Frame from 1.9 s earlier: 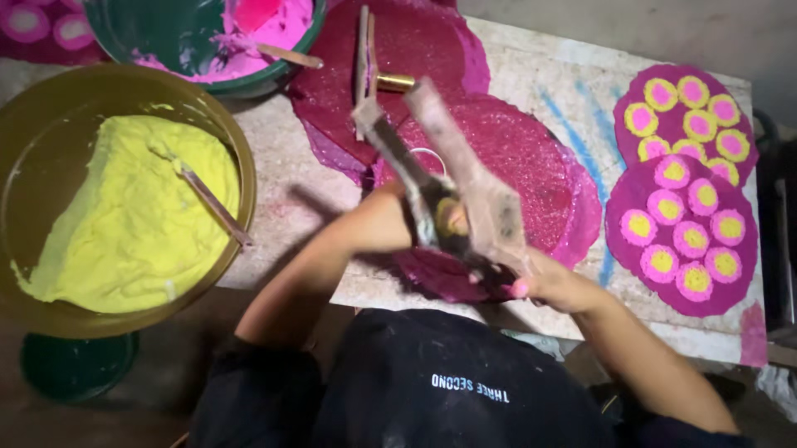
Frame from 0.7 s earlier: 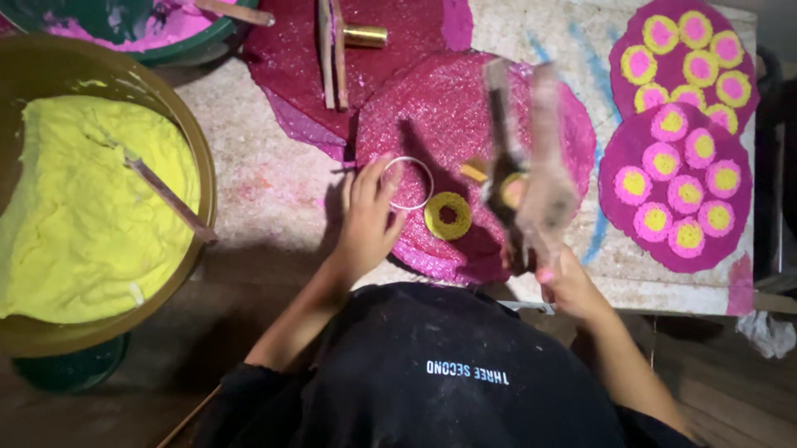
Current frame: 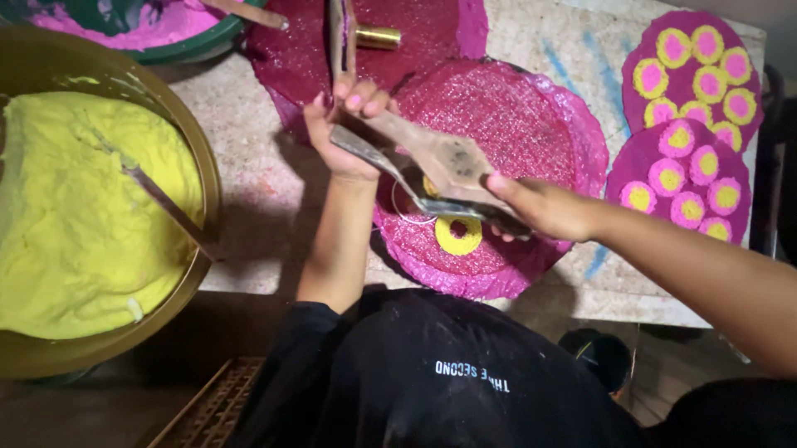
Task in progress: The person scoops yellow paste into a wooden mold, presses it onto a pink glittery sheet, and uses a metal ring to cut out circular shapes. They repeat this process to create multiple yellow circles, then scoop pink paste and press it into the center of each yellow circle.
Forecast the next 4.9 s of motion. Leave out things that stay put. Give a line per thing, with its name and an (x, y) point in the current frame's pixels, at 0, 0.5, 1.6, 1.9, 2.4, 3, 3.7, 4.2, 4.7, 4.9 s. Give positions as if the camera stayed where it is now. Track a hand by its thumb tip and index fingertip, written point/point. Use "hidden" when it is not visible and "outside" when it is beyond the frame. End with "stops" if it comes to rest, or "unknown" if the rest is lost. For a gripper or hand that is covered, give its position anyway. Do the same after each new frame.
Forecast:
wooden dough press with brass tube: (442, 172) (447, 168) (594, 203) (608, 217) (604, 224) (556, 218) (420, 179) (432, 168) (440, 181) (502, 159)
thin white ring: (416, 200) (416, 200) (421, 199) (430, 132) (412, 165) (417, 195) stops
round pink glittery sheet: (488, 174) (488, 174) (488, 174) (488, 174) (478, 164) (474, 161) stops
left hand: (318, 100)/(342, 98) (346, 100)/(364, 103) (420, 229)/(425, 152) (423, 158)/(403, 84) (385, 205)/(398, 181) (415, 225)/(423, 214) (292, 109)/(328, 123) (330, 96)/(351, 116) (343, 118)/(362, 126) (395, 142)/(400, 113)
right hand: (496, 174)/(491, 225) (496, 179)/(510, 216) (649, 257)/(567, 239) (654, 277)/(565, 256) (642, 279)/(562, 256) (604, 269)/(535, 258) (463, 185)/(472, 216) (474, 179)/(479, 185) (482, 185)/(496, 213) (551, 179)/(548, 211)

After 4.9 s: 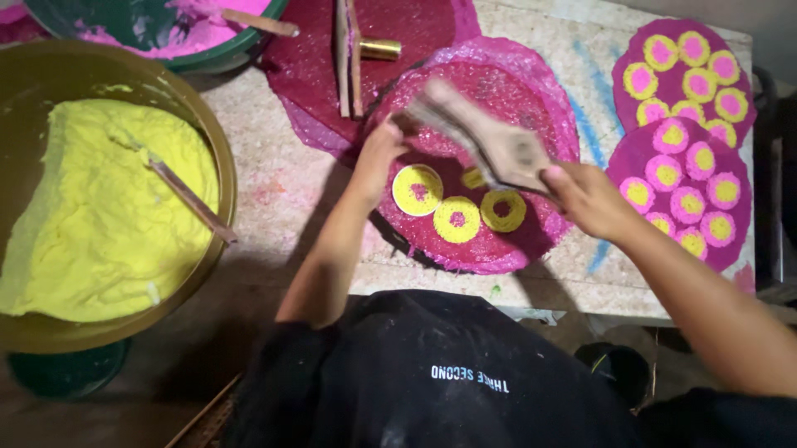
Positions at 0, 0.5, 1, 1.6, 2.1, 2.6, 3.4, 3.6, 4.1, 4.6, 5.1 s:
wooden dough press with brass tube: (501, 152) (607, 215) (461, 310) (359, 389) (105, 287) outside outside outside (110, 208) (113, 206) (90, 196)
thin white ring: (417, 190) (418, 166) (429, 128) stops
wooden-handled spatula with yellow paste: (183, 192) (183, 192) (183, 192) (183, 192) (192, 156) (200, 127) (142, 244) (165, 232) (136, 151) (156, 153) (162, 129)
left hand: (398, 138)/(403, 113) (416, 200)/(412, 125) (495, 360)/(533, 348) (316, 378)/(337, 362) (108, 348)/(165, 278) (37, 275)/(25, 273) (26, 281)/(14, 278) outside (155, 213)/(94, 176) (152, 215)/(104, 176) (123, 184)/(47, 155)
right hand: (548, 167)/(549, 201) (639, 265)/(571, 266) (529, 370)/(564, 318) (443, 428)/(455, 379) (149, 147)/(48, 127) (228, 139)/(236, 135) (170, 247)/(140, 243) (171, 229)/(157, 233) (156, 143)/(139, 143) (143, 178)/(133, 168) (177, 141)/(162, 149)

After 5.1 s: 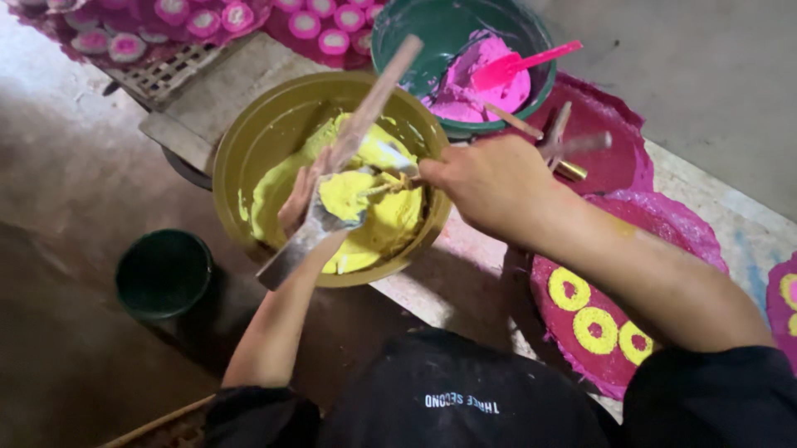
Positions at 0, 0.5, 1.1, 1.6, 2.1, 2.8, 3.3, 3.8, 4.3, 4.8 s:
wooden dough press with brass tube: (339, 187) (313, 181) (350, 207) (378, 217) (382, 216) (329, 176) (324, 157) (336, 163) (471, 313) (588, 353)
wooden-handled spatula with yellow paste: (455, 172) (478, 187) (470, 213) (474, 226) (464, 233) (437, 224) (424, 219) (412, 197) stops
left hand: (360, 188)/(338, 149) (341, 203)/(332, 175) (369, 219)/(366, 186) (391, 241)/(391, 196) (392, 241)/(388, 184) (355, 193)/(342, 152) (353, 181)/(335, 145) (354, 213)/(356, 190) (474, 326)/(472, 309) (565, 381)/(569, 358)
right hand: (456, 183)/(435, 183) (490, 203)/(482, 192) (467, 228)/(469, 222) (438, 244)/(424, 228) (440, 244)/(434, 230) (445, 242)/(429, 211) (422, 234)/(415, 208) (421, 184)/(419, 142) (569, 347)/(607, 293) (644, 423)/(662, 323)

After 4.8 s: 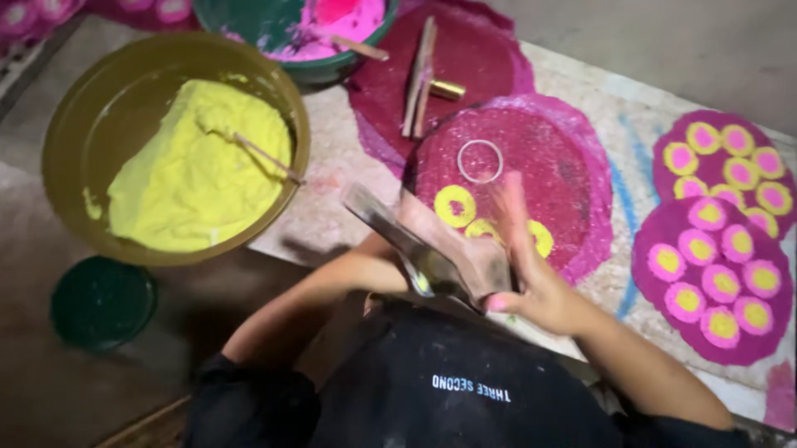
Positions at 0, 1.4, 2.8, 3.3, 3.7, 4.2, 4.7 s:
wooden dough press with brass tube: (448, 255) (603, 223) (470, 185) (456, 173) (523, 195) (613, 213) (578, 205)
thin white ring: (479, 161) (450, 196) (446, 201) (446, 201) (446, 201) (453, 188) (455, 163)
round pink glittery sheet: (514, 193) (499, 187) stops
left hand: (441, 288)/(447, 266) (435, 215)/(434, 209) (395, 126)/(407, 127) (374, 101)/(391, 107) (441, 153)/(453, 129) (447, 219)/(452, 159) (452, 169)/(453, 128)
right hand: (490, 302)/(494, 206) (559, 295)/(560, 254) (514, 186)/(517, 241) (493, 187)/(498, 227) (577, 199)/(563, 249) (661, 252)/(575, 253) (627, 237)/(559, 247)

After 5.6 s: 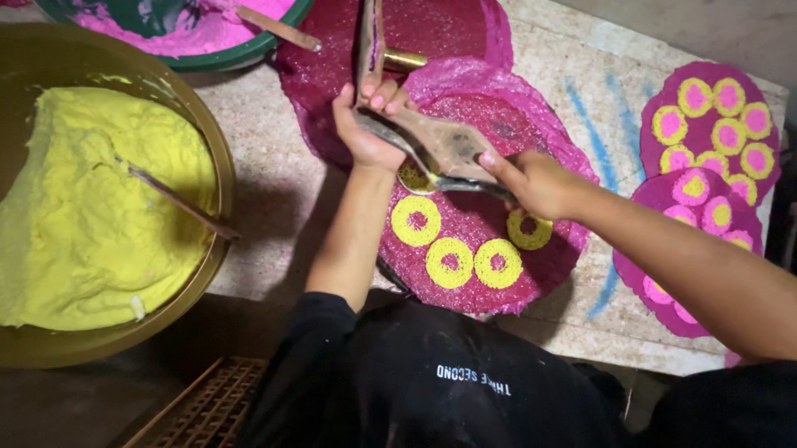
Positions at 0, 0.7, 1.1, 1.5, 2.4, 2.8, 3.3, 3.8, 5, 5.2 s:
wooden dough press with brass tube: (442, 154) (438, 154) (576, 146) (594, 205) (546, 220) (416, 435) (183, 345) outside (152, 258) (96, 261)
thin white ring: (420, 169) (420, 169) (423, 167) (420, 166) (459, 121) stops
wooden-handled spatula with yellow paste: (172, 197) (172, 197) (172, 197) (172, 197) (172, 197) (172, 197) (172, 197) (176, 155) (227, 250) (206, 241)
left hand: (346, 85)/(365, 99) (345, 85)/(367, 100) (437, 177)/(414, 113) (428, 190)/(419, 130) (512, 247)/(527, 201) (395, 417)/(405, 385) (12, 428)/(117, 359) outside (168, 270)/(145, 237) (110, 250)/(91, 227)
right hand: (486, 156)/(502, 197) (480, 157)/(491, 197) (622, 181)/(579, 211) (620, 249)/(565, 237) (558, 302)/(560, 274) outside/(484, 380) (378, 259)/(351, 244) (184, 175)/(191, 150) (225, 279)/(181, 262) (228, 270)/(168, 245)

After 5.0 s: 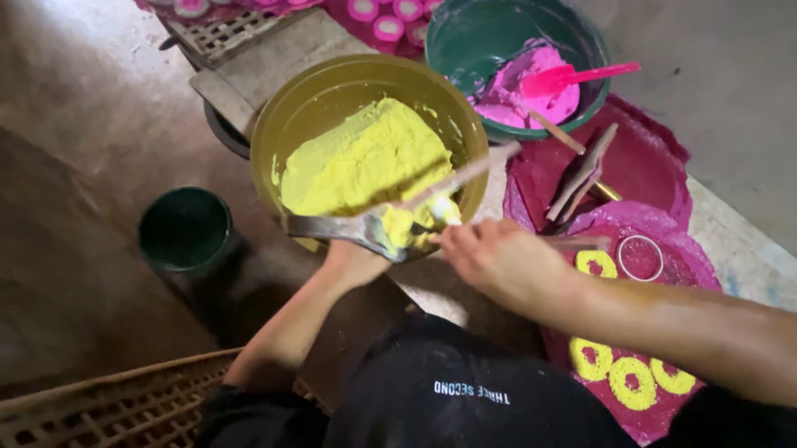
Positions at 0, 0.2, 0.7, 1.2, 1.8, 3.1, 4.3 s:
wooden dough press with brass tube: (392, 224) (366, 205) (349, 181) (345, 150) (373, 148) (386, 192) (362, 152)
wooden-handled spatula with yellow paste: (492, 241) (530, 223) (476, 197) (448, 203) (446, 201) (502, 226) (434, 218)
left hand: (396, 237)/(399, 209) (380, 203)/(380, 184) (381, 199)/(364, 164) (372, 169)/(353, 136) (396, 167)/(374, 122) (389, 207)/(388, 165) (378, 174)/(369, 134)
right hand: (476, 259)/(458, 232) (528, 248)/(502, 213) (525, 242)/(484, 188) (482, 231)/(463, 194) (454, 214)/(446, 184) (470, 235)/(449, 210) (441, 224)/(435, 201)

